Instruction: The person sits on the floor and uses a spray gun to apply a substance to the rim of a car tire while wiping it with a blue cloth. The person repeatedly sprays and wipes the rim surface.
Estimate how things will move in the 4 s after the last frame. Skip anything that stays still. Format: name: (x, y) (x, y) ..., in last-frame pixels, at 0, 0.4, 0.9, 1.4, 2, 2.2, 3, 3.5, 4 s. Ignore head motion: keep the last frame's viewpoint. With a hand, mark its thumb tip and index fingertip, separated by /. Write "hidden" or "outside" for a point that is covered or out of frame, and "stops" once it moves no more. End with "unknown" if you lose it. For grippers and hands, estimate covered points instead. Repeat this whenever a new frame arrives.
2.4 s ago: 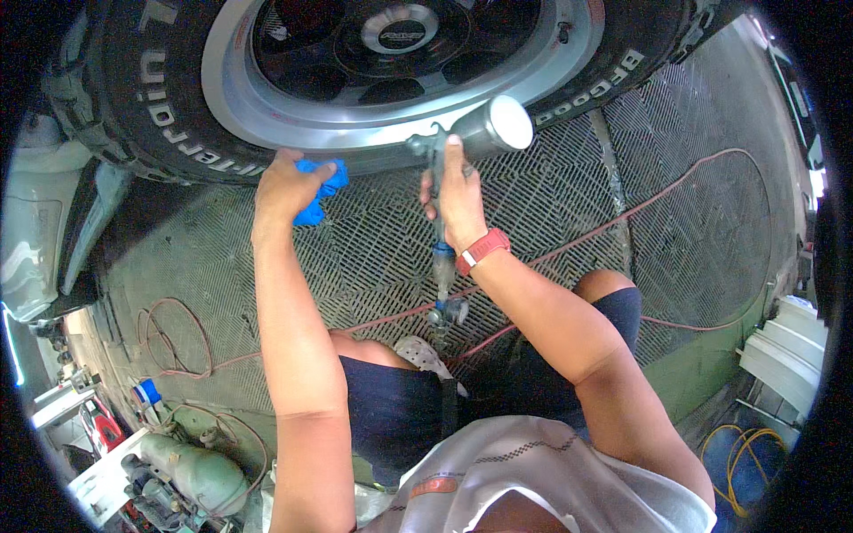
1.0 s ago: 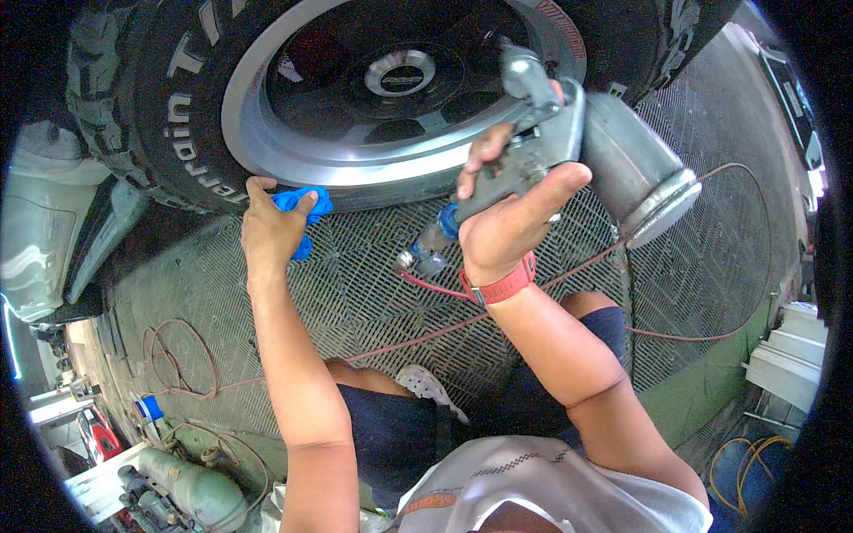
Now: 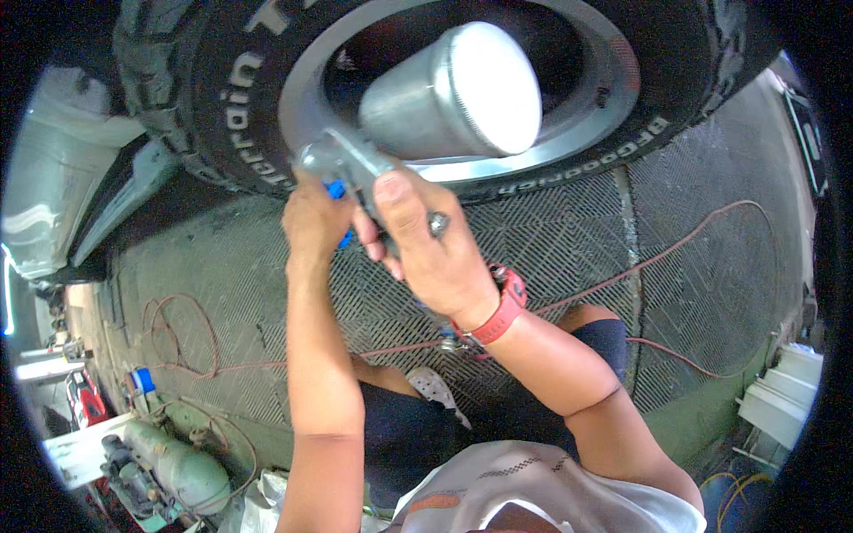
metal spray gun with cup: (380, 149) (657, 141) (625, 198) (547, 199) (450, 200) (422, 201) (518, 198) (508, 201) (477, 200)
right hand: (397, 170)/(350, 176) (710, 174)/(598, 118) (650, 192)/(606, 182) (561, 188)/(525, 199) (462, 190)/(435, 215) (435, 191)/(404, 220) (523, 189)/(490, 210) (517, 191)/(484, 207) (492, 191)/(460, 219)

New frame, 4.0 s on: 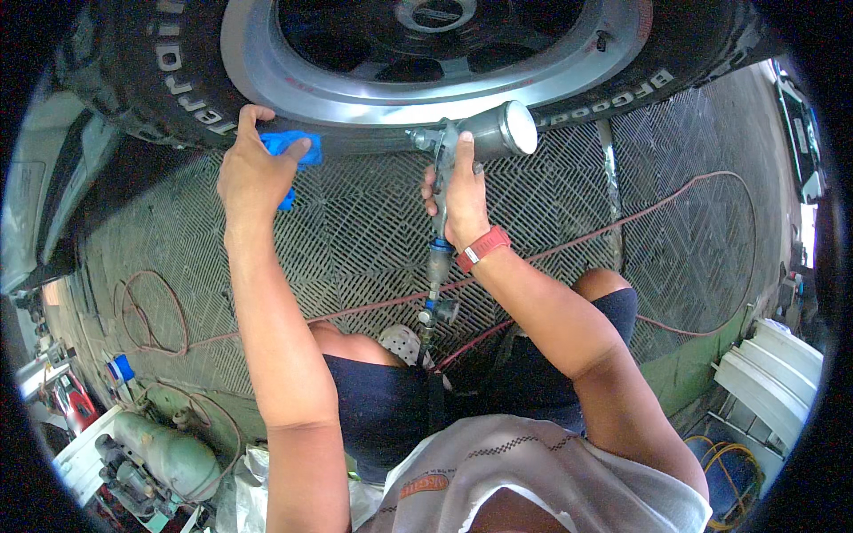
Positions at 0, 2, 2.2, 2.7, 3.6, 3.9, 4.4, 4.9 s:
metal spray gun with cup: (453, 144) (533, 153) (532, 151) (563, 143) (659, 168) (658, 146) (667, 124) (675, 130)
blue cloth: (295, 152) (440, 184) (453, 184) (452, 156) (575, 117) (550, 140) (565, 114) (565, 74)
left hand: (305, 146)/(270, 119) (458, 179)/(426, 111) (475, 183)/(459, 117) (474, 148)/(417, 89) (601, 118)/(559, 37) (577, 138)/(541, 60) (580, 124)/(563, 49) (584, 86)/outside
right hand: (470, 134)/(434, 164) (545, 151)/(501, 175) (547, 149)/(502, 172) (577, 142)/(529, 156) (689, 184)/(629, 154) (689, 156)/(628, 143) (695, 131)/(629, 123) (720, 164)/(647, 77)

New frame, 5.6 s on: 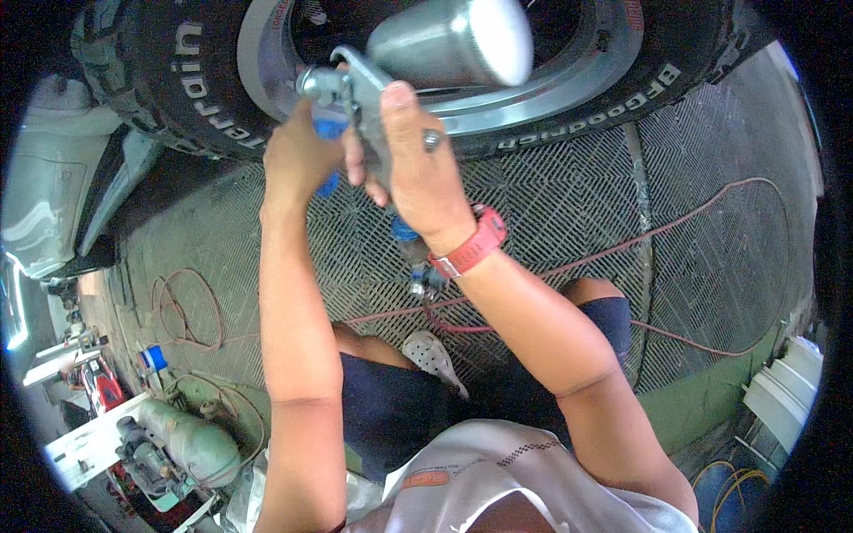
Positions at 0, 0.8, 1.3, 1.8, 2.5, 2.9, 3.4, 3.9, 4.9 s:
metal spray gun with cup: (380, 91) (410, 164) (401, 56) (701, 152) (554, 160) (488, 160) (428, 160) (379, 156) (288, 147)
blue cloth: (329, 144) (378, 212) (336, 212) (350, 201) (335, 214) (322, 224) (328, 222) (331, 222) (359, 207)
left hand: (346, 135)/(313, 105) (391, 206)/(378, 139) (349, 204)/(305, 134) (366, 194)/(313, 129) (349, 204)/(314, 133) (332, 214)/(282, 151) (337, 211)/(286, 147) (338, 216)/(290, 148) (355, 200)/(298, 147)
right hand: (393, 80)/(347, 130) (424, 163)/(398, 201) (430, 111)/(367, 42) (739, 170)/(682, 133) (570, 150)/(535, 164) (501, 150)/(470, 169) (441, 153)/(416, 185) (381, 158)/(371, 182) (268, 171)/(291, 113)

